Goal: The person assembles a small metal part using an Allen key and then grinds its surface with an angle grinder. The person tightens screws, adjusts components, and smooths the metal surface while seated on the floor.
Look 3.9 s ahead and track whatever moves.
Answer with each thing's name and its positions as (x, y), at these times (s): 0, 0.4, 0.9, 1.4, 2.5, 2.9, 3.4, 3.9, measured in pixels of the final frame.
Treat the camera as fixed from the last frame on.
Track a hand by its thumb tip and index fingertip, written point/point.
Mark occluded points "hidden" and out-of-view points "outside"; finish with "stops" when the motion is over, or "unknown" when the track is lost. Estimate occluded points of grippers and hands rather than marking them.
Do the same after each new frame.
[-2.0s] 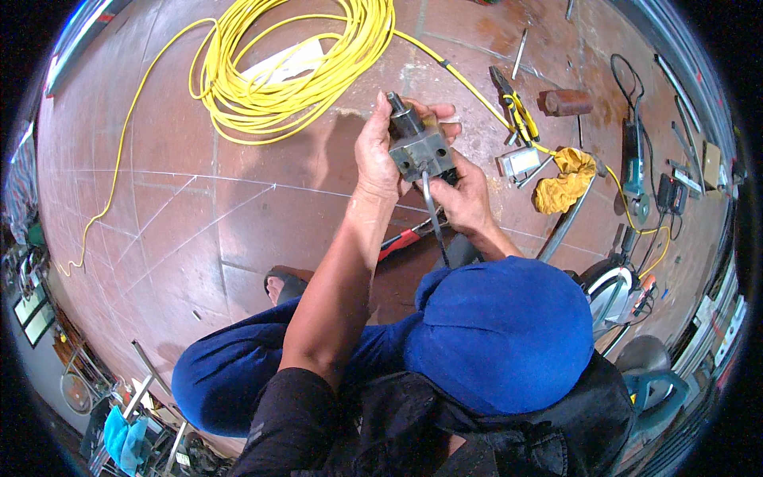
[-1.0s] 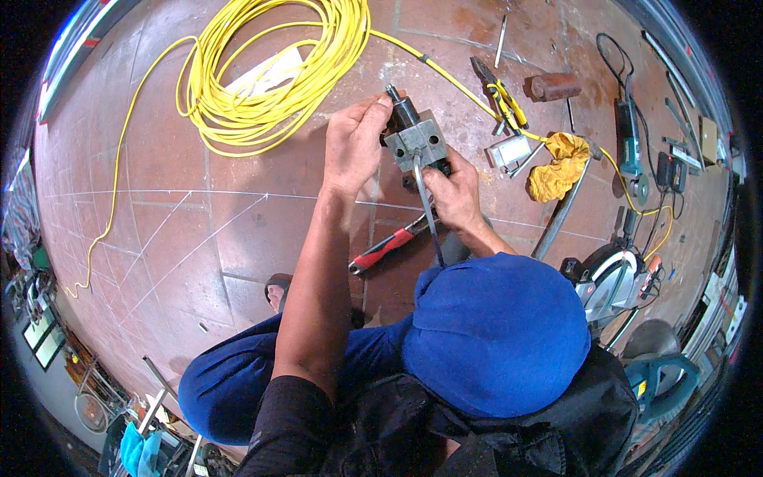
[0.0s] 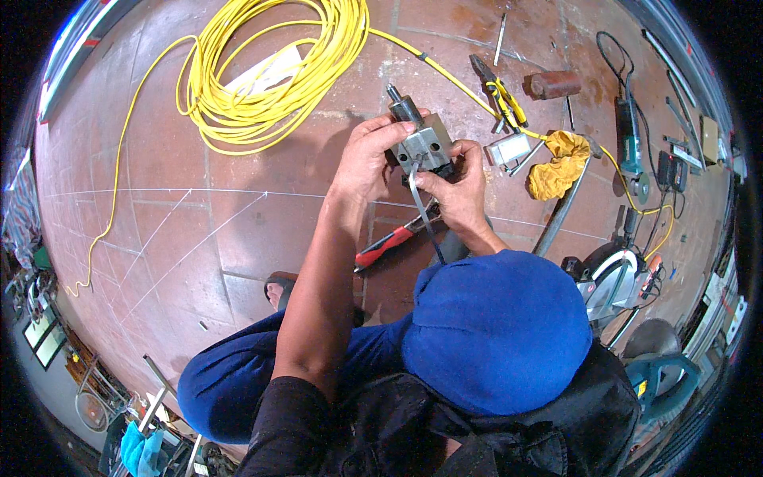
metal block with cylindrical shaft: (420, 144) (425, 148) (426, 168) (433, 179) (444, 169) (445, 167) (397, 149) (384, 131)
long Allen key: (423, 212) (408, 219) (380, 214) (384, 214) (394, 216) (404, 211) (362, 196) (281, 172)
teal angle grinder: (631, 144) (631, 144) (631, 144) (631, 144) (631, 144) (631, 144) (628, 125) (633, 141)
left hand: (407, 124)/(424, 116) (407, 123)/(424, 117) (428, 148)/(434, 144) (436, 159)/(441, 165) (435, 145)/(450, 156) (442, 143)/(439, 150) (397, 145)/(388, 143) (381, 144)/(380, 128)
right hand: (410, 177)/(446, 151) (405, 186)/(456, 152) (446, 136)/(443, 134) (440, 143)/(434, 147) (451, 138)/(440, 139) (462, 127)/(454, 139) (619, 136)/(638, 131) (625, 141)/(633, 138)

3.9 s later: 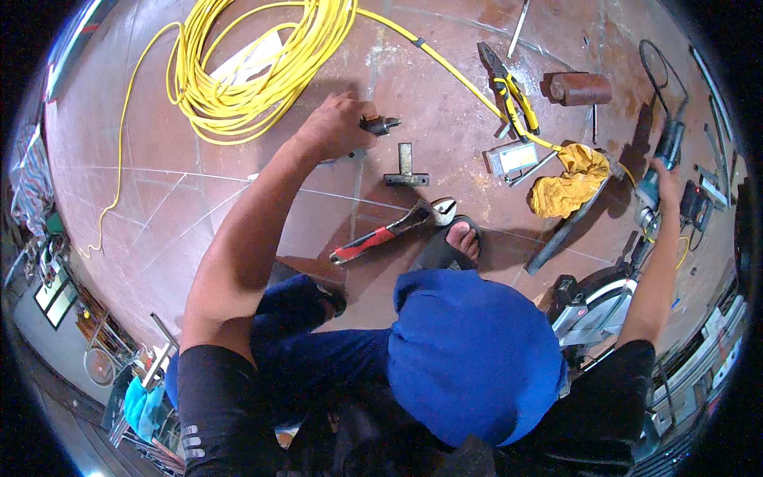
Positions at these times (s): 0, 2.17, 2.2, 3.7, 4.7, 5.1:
metal block with cylindrical shaft: (365, 131) (339, 133) (339, 133) (339, 130) (337, 131) (345, 138)
long Allen key: (254, 176) (284, 164) (284, 164) (285, 160) (272, 148) (284, 160)
teal angle grinder: (662, 165) (561, 188) (561, 188) (534, 157) (450, 168) (446, 170)
left hand: (369, 137)/(370, 119) (495, 262)/(509, 235) (496, 258)/(509, 232) (352, 156)/(318, 130) (361, 152)/(343, 121) (371, 157)/(353, 125)
right hand: (653, 161)/(662, 159) (622, 190)/(584, 142) (622, 190)/(585, 142) (519, 177)/(555, 144) (443, 201)/(483, 171) (443, 201)/(481, 169)

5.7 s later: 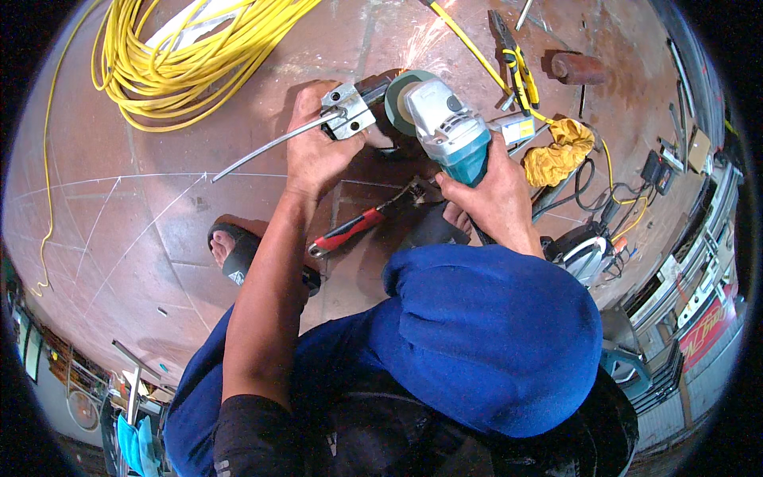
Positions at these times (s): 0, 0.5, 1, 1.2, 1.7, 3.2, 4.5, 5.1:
metal block with cylindrical shaft: (347, 111) (335, 101) (362, 115) (363, 116) (353, 113) (360, 117) stops
long Allen key: (269, 145) (254, 127) (281, 155) (282, 155) (267, 137) (277, 131) (279, 161) (278, 149)
teal angle grinder: (458, 142) (460, 145) (471, 140) (471, 142) (468, 145) (469, 149) (477, 148) (481, 145)
right hand: (442, 177)/(479, 137) (446, 178)/(481, 143) (455, 181)/(490, 141) (456, 183)/(491, 145) (452, 186)/(487, 147) (453, 188)/(487, 148) (462, 192)/(494, 150) (464, 189)/(494, 146)

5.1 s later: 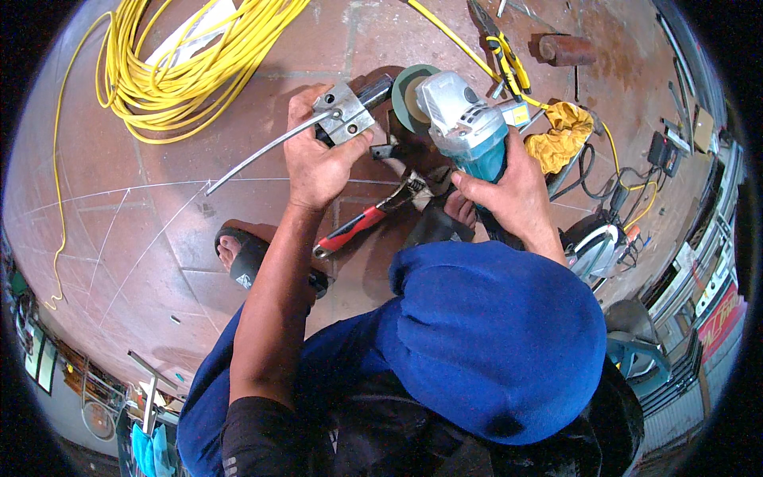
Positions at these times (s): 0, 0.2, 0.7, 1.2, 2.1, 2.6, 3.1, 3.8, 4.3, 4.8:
long Allen key: (267, 148) (271, 148) (261, 133) (266, 149) (257, 135) (262, 147) (258, 131) (259, 127) stops
left hand: (366, 132)/(333, 92) (371, 137)/(337, 91) (365, 131)/(334, 91) (364, 134)/(334, 94) (359, 128)/(324, 95) (366, 136)/(334, 94) (354, 126)/(325, 94) (347, 123)/(331, 91) (340, 117)/(331, 90) (338, 115)/(333, 96)

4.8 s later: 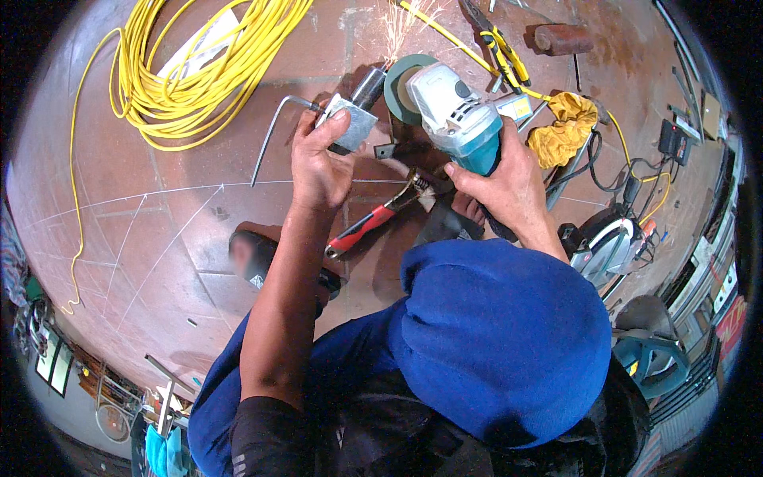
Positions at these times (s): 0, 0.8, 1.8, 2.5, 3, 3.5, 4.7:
long Allen key: (271, 129) (270, 125) (262, 126) (254, 124) (273, 127) (291, 183) hidden
left hand: (341, 117)/(336, 100) (340, 109)/(341, 99) (329, 106)/(331, 95) (346, 111)/(322, 84) (329, 105)/(343, 101) (319, 98)/(351, 97) (307, 102)/(360, 105)
right hand: (455, 169)/(488, 123) (449, 162)/(486, 125) (447, 155)/(486, 117) (449, 162)/(485, 122) (448, 158)/(485, 118) (452, 155)/(482, 110) (454, 161)/(485, 113)

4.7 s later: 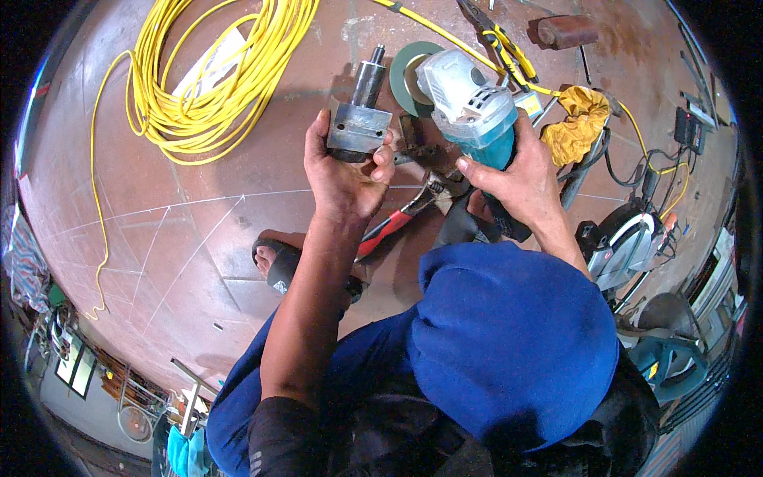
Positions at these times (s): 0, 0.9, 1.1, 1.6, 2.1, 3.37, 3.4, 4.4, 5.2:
metal block with cylindrical shaft: (360, 125) (357, 127) (358, 127) (358, 127) (336, 120) (347, 123) stops
teal angle grinder: (480, 120) (477, 119) (472, 118) (472, 121) (486, 112) (483, 146) (482, 147) (469, 142) (468, 144)
left hand: (317, 114)/(369, 114) (317, 116)/(371, 119) (315, 114)/(362, 112) (321, 115)/(361, 115) (312, 114)/(363, 121) (358, 139)/(333, 89) (358, 140)/(333, 90) (370, 149)/(338, 102) (372, 154)/(339, 108)
right hand: (463, 164)/(493, 114) (461, 160)/(492, 110) (460, 162)/(490, 112) (456, 161)/(492, 122) (467, 150)/(496, 107) (466, 184)/(500, 136) (465, 186)/(500, 137) (457, 179)/(491, 128) (456, 184)/(488, 134)

